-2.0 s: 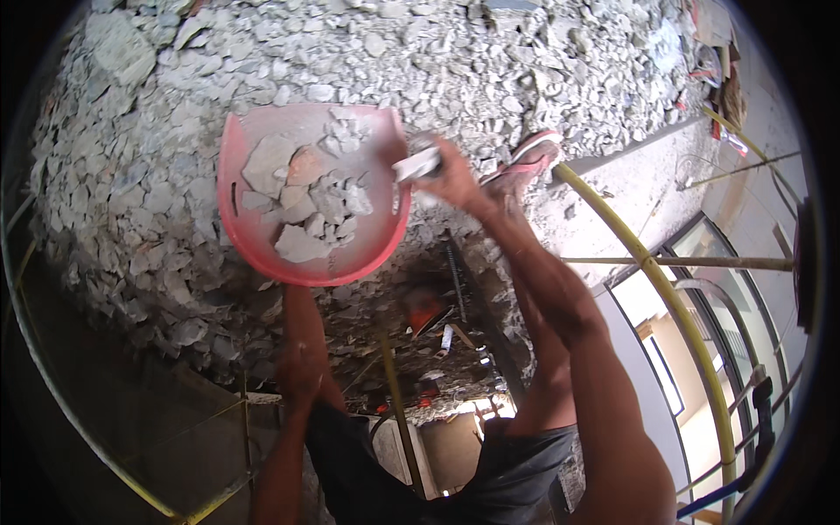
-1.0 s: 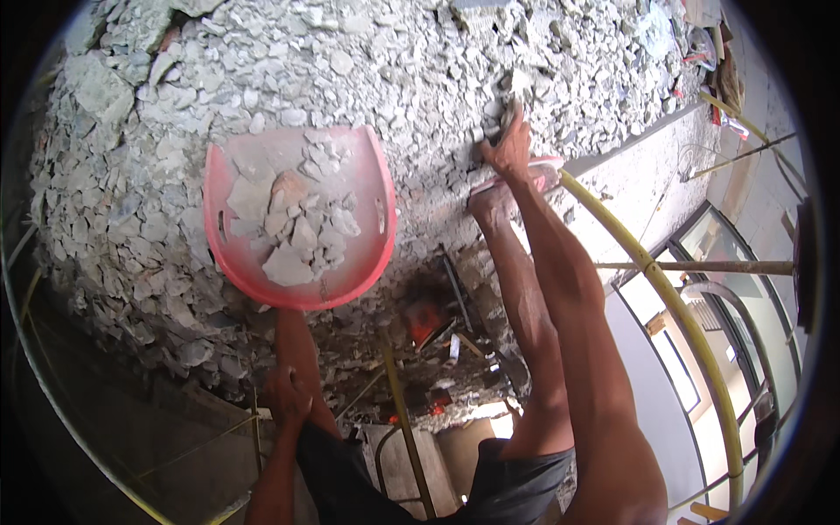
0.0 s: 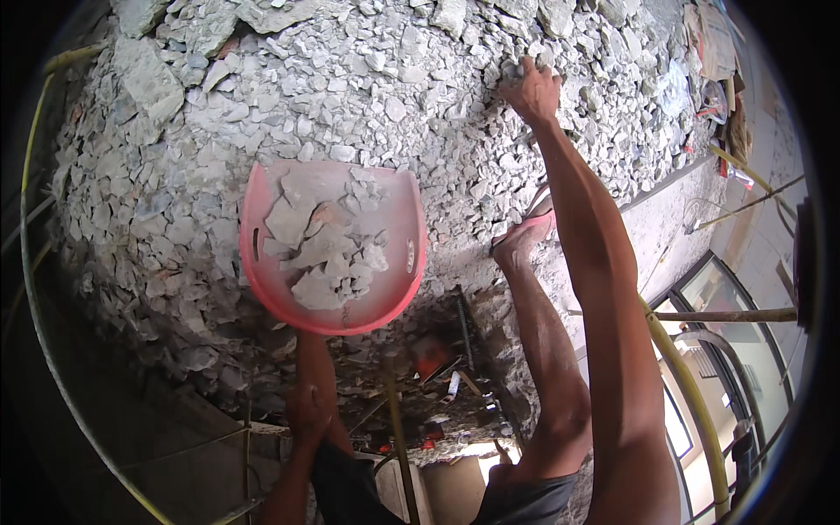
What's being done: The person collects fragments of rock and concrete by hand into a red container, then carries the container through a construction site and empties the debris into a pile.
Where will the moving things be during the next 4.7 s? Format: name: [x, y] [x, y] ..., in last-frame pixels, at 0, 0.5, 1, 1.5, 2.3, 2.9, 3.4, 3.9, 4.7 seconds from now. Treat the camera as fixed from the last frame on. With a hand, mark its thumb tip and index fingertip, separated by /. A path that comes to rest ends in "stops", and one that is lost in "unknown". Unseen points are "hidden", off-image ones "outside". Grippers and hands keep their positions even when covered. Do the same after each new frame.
handful of small grey stones: hidden hidden [432, 61] [409, 138] hidden hidden hidden hidden hidden
left hand: [313, 396]/[310, 391] [311, 396]/[307, 393] [309, 401]/[305, 395] [308, 399]/[301, 393] [309, 395]/[306, 389] [302, 398]/[300, 398] [304, 397]/[300, 392] [308, 391]/[302, 385] [289, 404]/[286, 398]
right hand: [496, 83]/[517, 60] [383, 33]/outside [435, 75]/[430, 32] [415, 162]/[422, 133] [356, 150]/[361, 120] [323, 76]/[336, 35] [311, 130]/[312, 92] [304, 121]/[303, 86] [223, 149]/[211, 120]

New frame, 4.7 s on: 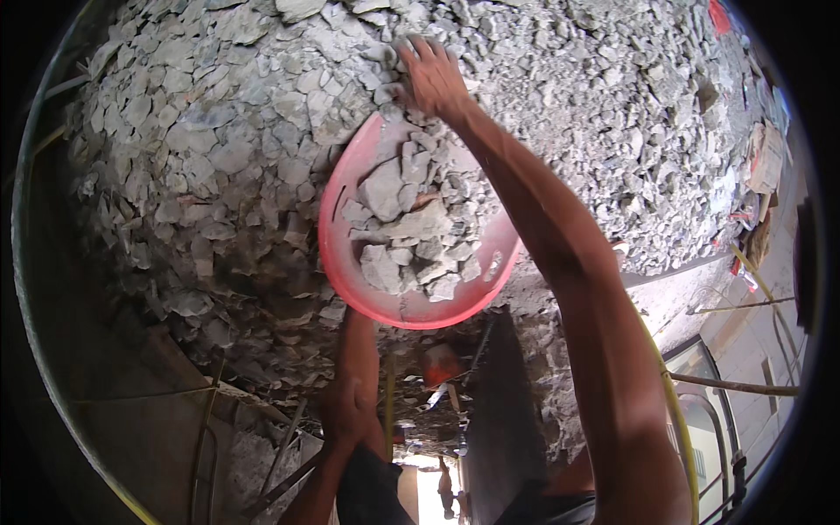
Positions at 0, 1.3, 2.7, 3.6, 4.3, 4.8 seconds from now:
left hand: [359, 392]/[355, 384] [356, 394]/[351, 380] [363, 395]/[356, 382] [438, 143]/[435, 114] [435, 235]/[435, 213] [438, 183]/[440, 147]
right hand: [394, 85]/[398, 47] [397, 122]/[401, 86] [423, 252]/[432, 226] [483, 141]/[488, 125] [630, 106]/[642, 96] [658, 91]/[673, 94]

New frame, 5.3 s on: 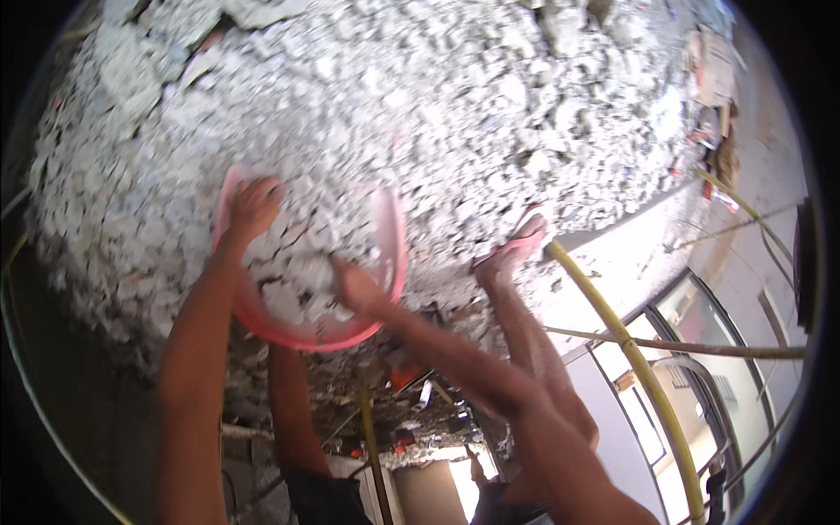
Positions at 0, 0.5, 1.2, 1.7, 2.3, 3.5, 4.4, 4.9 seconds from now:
flat pale concrete chunk: [312, 273] [342, 279] [342, 279] hidden hidden hidden hidden hidden
bunch of grey concrete chunks: hidden [585, 28] [475, 108] hidden hidden hidden hidden hidden
left hand: [280, 202]/[279, 180] [327, 190]/[310, 160] [335, 253]/[329, 227] [281, 319]/[279, 299] [338, 309]/[333, 280] [316, 299]/[307, 269] [332, 311]/[341, 290] [329, 308]/[334, 287]
right hand: [331, 286]/[328, 256] [564, 32]/[599, 26] [479, 117]/[473, 99] [385, 248]/[397, 220] [489, 112]/[505, 100] [513, 185]/[538, 152] [540, 162]/[538, 143] [531, 178]/[536, 154]

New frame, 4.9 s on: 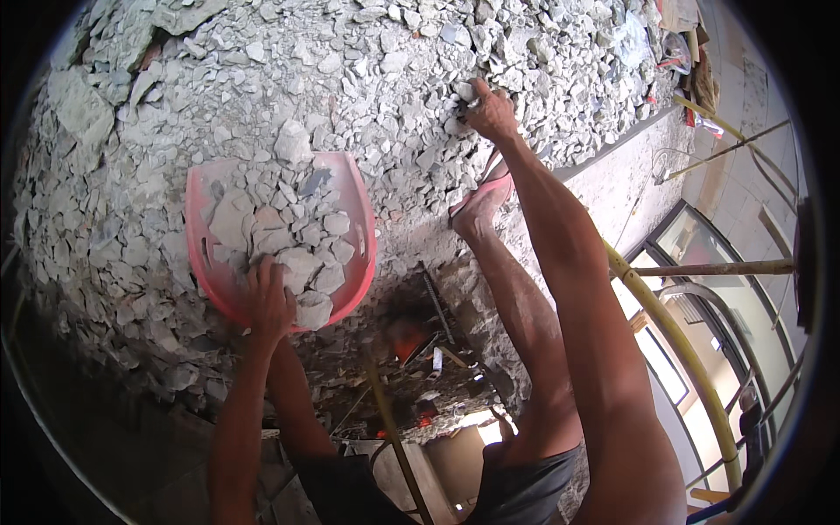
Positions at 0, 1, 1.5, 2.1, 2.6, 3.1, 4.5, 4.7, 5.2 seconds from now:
rough grey concrete chunk: hidden hidden hidden outside outside [235, 264] hidden hidden hidden
handful of small rubble pieces: hidden hidden hidden hidden hidden hidden [336, 109] [305, 172] hidden
left hand: [286, 292]/[285, 270] [295, 273]/[290, 248] [299, 281]/[288, 248] [303, 277]/[291, 243] [277, 292]/[269, 264] [218, 308]/[202, 287] [222, 301]/[210, 279] [227, 307]/[219, 285] [228, 303]/[217, 281]
right hand: [469, 112]/[469, 87] [463, 22]/outside outside outside [378, 28]/outside [252, 293]/[226, 246] [320, 130]/[347, 91] [296, 191]/[296, 171] outside

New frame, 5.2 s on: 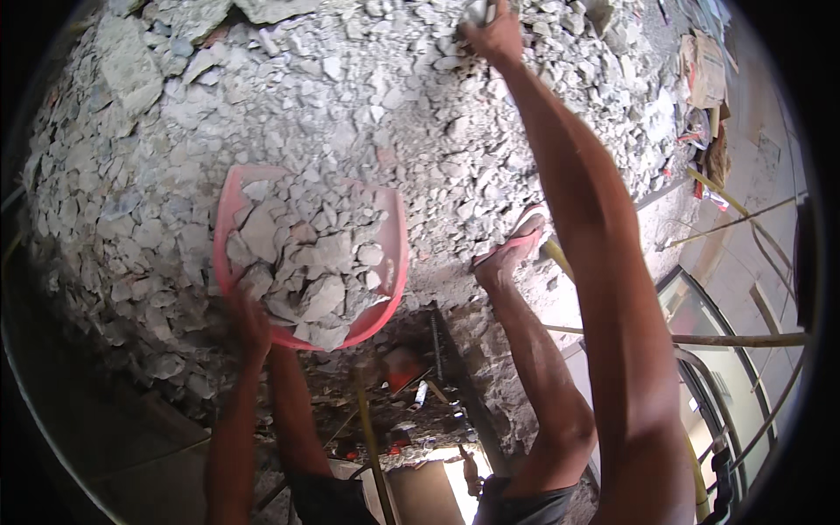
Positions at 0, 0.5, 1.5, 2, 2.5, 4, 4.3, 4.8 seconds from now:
pale angular stone: [480, 13] [427, 130] hidden hidden hidden hidden hidden hidden
flat bluish-grey stone: hidden hidden hidden hidden hidden [433, 265] [405, 281] [357, 265]
left hand: [258, 310]/[251, 287] [262, 308]/[259, 286] [297, 263]/[287, 237] [231, 283]/[224, 266] [229, 312]/[224, 296] [236, 272]/[225, 263] [225, 267]/[219, 264] [216, 255]/[222, 256]
right hand: [462, 28]/[489, 4] [390, 151]/[410, 116] [538, 137]/[552, 103] [548, 119]/[550, 90] [534, 135]/[537, 106] [441, 272]/[440, 265] [411, 291]/[420, 288] [379, 258]/[374, 273]

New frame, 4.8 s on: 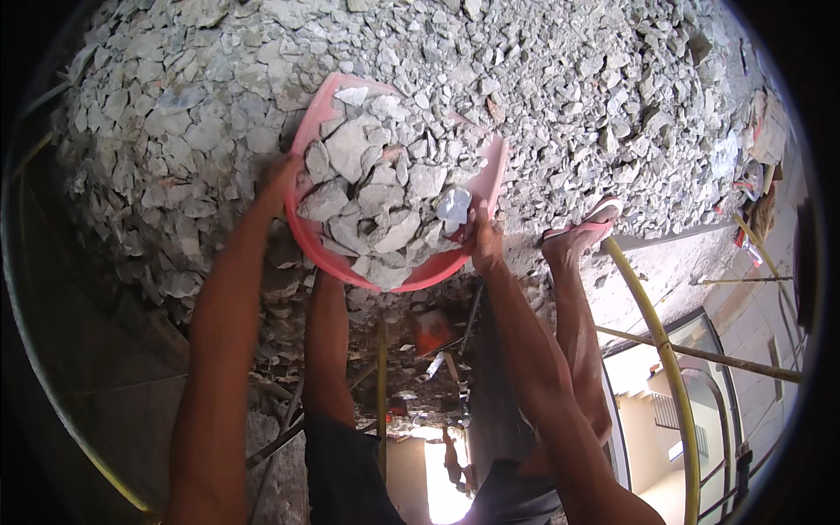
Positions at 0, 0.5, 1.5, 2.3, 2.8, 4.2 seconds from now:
red plastic scoop container: [392, 185] [438, 290] hidden hidden outside outside
flat bluish-grey stone: [454, 205] [559, 359] hidden hidden hidden outside
left hand: [300, 160]/[305, 164] [240, 324]/[252, 321] unknown
right hand: [479, 202]/[468, 218] [611, 347]/[587, 363] unknown

